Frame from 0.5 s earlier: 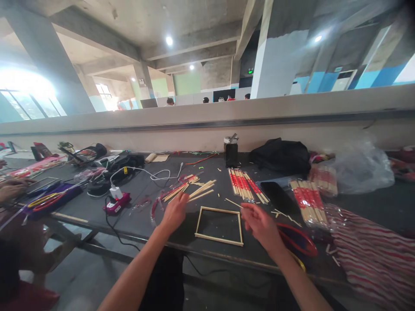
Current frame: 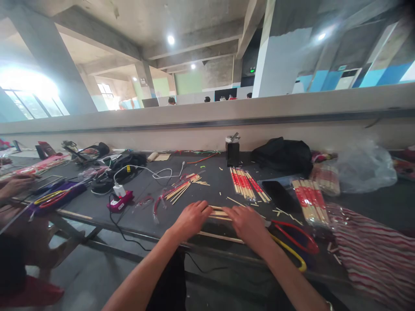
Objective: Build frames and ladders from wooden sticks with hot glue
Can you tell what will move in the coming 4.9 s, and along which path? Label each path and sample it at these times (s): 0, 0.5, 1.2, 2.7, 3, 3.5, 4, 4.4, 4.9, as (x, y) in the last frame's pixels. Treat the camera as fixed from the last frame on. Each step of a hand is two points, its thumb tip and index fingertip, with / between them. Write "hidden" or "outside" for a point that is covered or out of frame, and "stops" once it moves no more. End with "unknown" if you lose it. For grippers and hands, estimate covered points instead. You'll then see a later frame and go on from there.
bunch of wooden sticks: (219, 213) (218, 213) (220, 217) (219, 213) (214, 238) (214, 242) (208, 234) (184, 232) (187, 225)
left hand: (207, 215)/(212, 213) (194, 209)/(193, 197) (194, 202)/(199, 199) (190, 200)/(198, 195) (202, 214)/(205, 220) (201, 236)/(206, 227) (203, 227)/(206, 227) (193, 209)/(189, 211) (204, 205)/(202, 208)
right hand: (231, 218)/(223, 210) (232, 215)/(226, 213) (231, 220)/(227, 216) (234, 221)/(229, 220) (220, 246)/(213, 235) (221, 250)/(215, 249) (220, 235)/(215, 242) (226, 211)/(224, 209) (224, 208)/(224, 210)

